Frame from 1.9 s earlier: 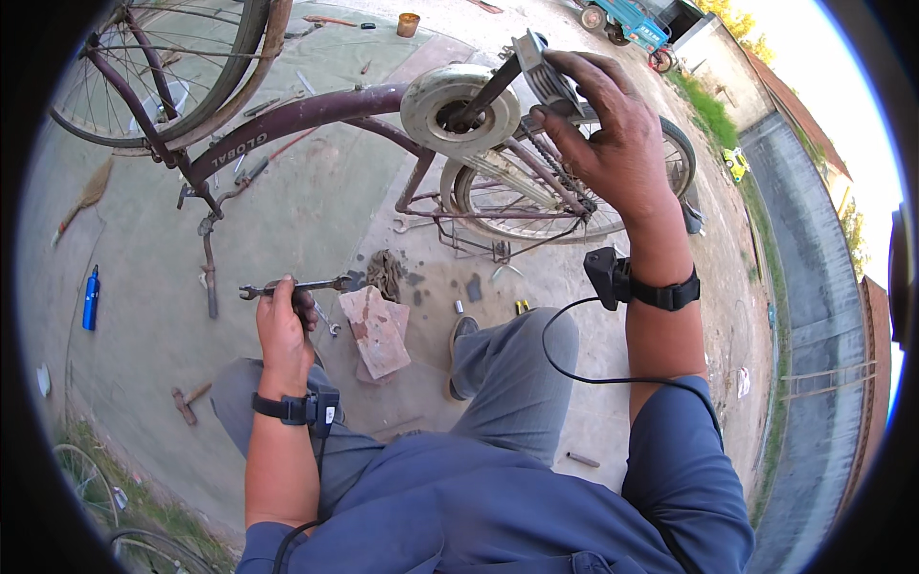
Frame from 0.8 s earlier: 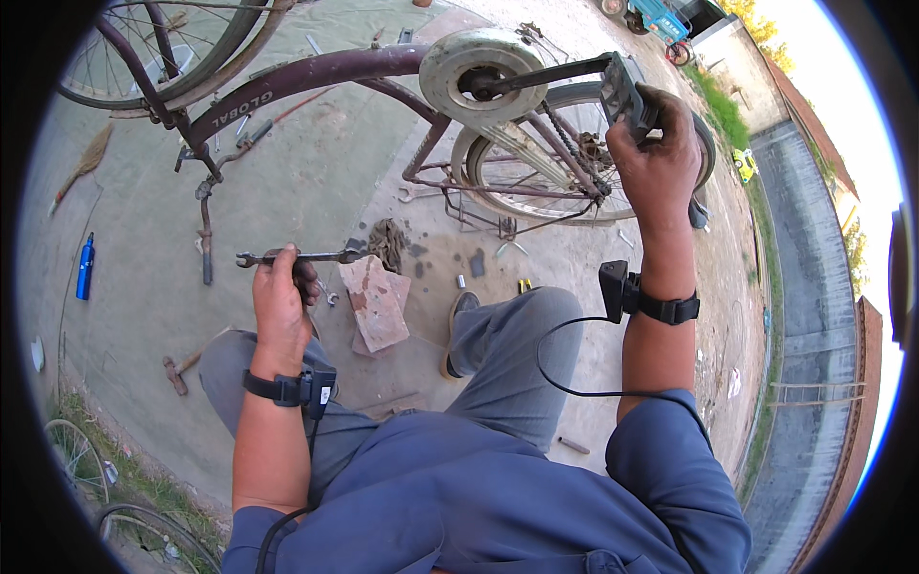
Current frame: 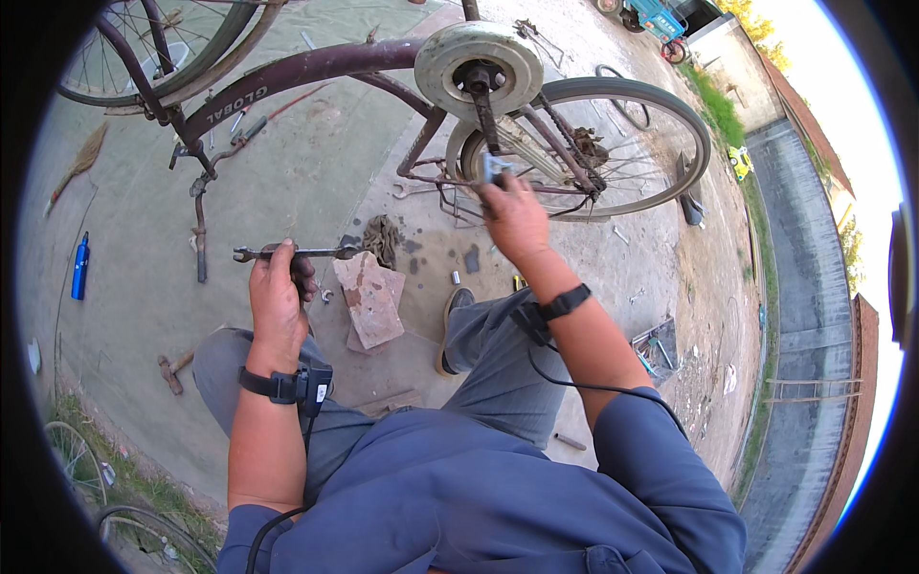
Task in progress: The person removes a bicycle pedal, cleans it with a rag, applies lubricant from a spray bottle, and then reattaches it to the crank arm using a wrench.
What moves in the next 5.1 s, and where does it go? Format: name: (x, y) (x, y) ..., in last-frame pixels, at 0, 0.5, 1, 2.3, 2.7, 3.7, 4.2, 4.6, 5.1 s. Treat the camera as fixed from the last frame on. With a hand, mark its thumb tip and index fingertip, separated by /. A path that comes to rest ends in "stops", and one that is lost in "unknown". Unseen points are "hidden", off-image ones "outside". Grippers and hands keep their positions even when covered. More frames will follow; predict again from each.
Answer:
double open-end wrench: (296, 254) (272, 245) (274, 246) (270, 246) (271, 245) (271, 246) (274, 245) (273, 254) (273, 257)
blue-grey bicycle pedal with crank arm: (497, 172) (347, 138) (520, 12) (309, 80) (307, 67) (302, 29) (570, 155) (382, 165) (504, 1)
left hand: (284, 239)/(292, 254) (258, 235)/(270, 245) (263, 234)/(271, 246) (255, 234)/(267, 243) (258, 234)/(268, 245) (258, 233)/(268, 246) (260, 233)/(272, 249) (262, 242)/(271, 255) (266, 242)/(273, 255)
right hand: (489, 204)/(483, 190) (341, 179)/(335, 158) (519, 30)/outside (315, 132)/(314, 96) (580, 63)/(595, 10) (329, 75)/(338, 45) (569, 178)/(583, 156) (400, 228)/(404, 193) (513, 263)/(514, 244)

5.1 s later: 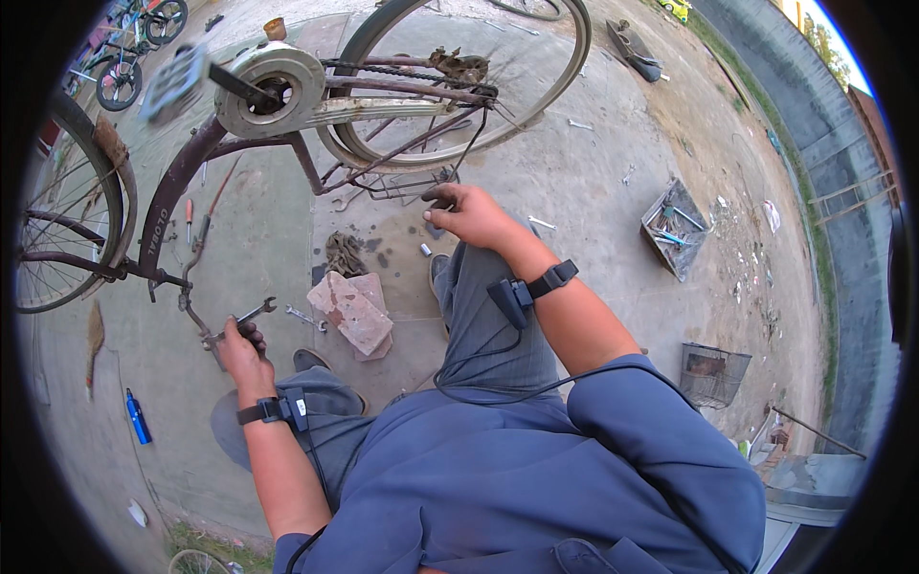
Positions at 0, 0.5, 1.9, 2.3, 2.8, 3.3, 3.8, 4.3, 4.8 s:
double open-end wrench: (240, 323) (239, 322) hidden (239, 322) (239, 322) (240, 322) (240, 321) (247, 315) (324, 315)
right hand: (421, 215)/(420, 197) (419, 217)/(419, 204) (417, 219)/(417, 204) (417, 219)/(417, 204) (416, 219)/(416, 205) (416, 219)/(416, 204) (416, 220)/(416, 205) (405, 227)/(404, 211) (341, 283)/(340, 271)

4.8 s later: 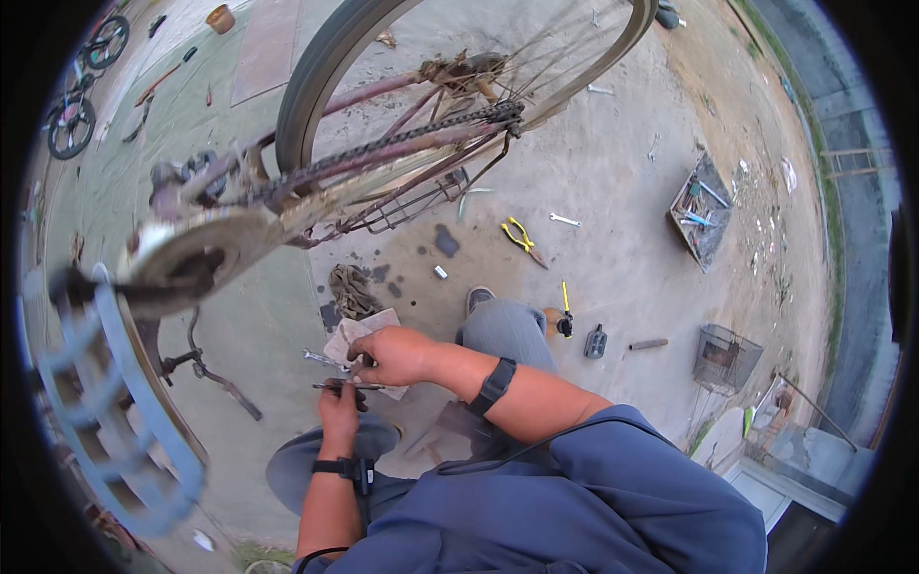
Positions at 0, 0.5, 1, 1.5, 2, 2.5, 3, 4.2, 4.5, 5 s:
double open-end wrench: (349, 386) (399, 417) (477, 410) (503, 417) (506, 414) (510, 408) (514, 407) (512, 404) (509, 403) (523, 401)
left hand: (348, 380)/(349, 385) (402, 415)/(400, 415) (490, 415)/(486, 392) (491, 485)/(499, 434) (445, 503)/(436, 459) stops
right hand: (364, 379)/(358, 357) (415, 398)/(416, 389) (484, 378)/(484, 414) (496, 386)/(486, 408) (492, 393)/(483, 410) (498, 387)/(487, 406) (501, 388)/(490, 404) (497, 391)/(493, 402) (495, 390)/(489, 401) (513, 387)/(500, 396)

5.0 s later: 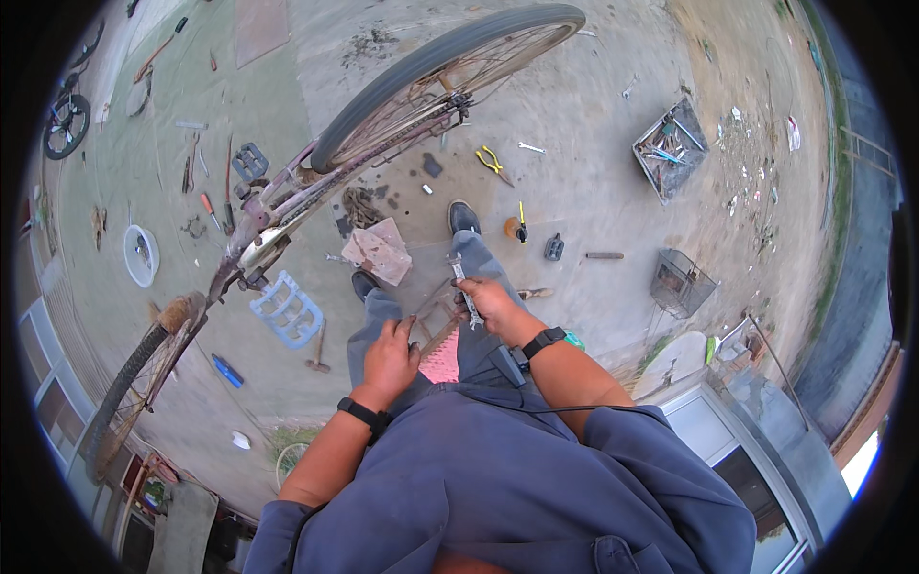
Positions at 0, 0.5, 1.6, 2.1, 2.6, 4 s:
double open-end wrench: (465, 290) (482, 287) (522, 271) (542, 268) (564, 235) (599, 175)
left hand: (415, 347)/(411, 319) (418, 344)/(417, 315) (435, 329)/(440, 302) (444, 316)/(450, 291) (447, 311)/(451, 286) (518, 236)/(526, 203)
right hand: (459, 281)/(452, 286) (477, 280)/(468, 283) (519, 271)/(514, 270) (539, 271)/(534, 267) (565, 242)/(558, 241) (609, 285)/(606, 283)

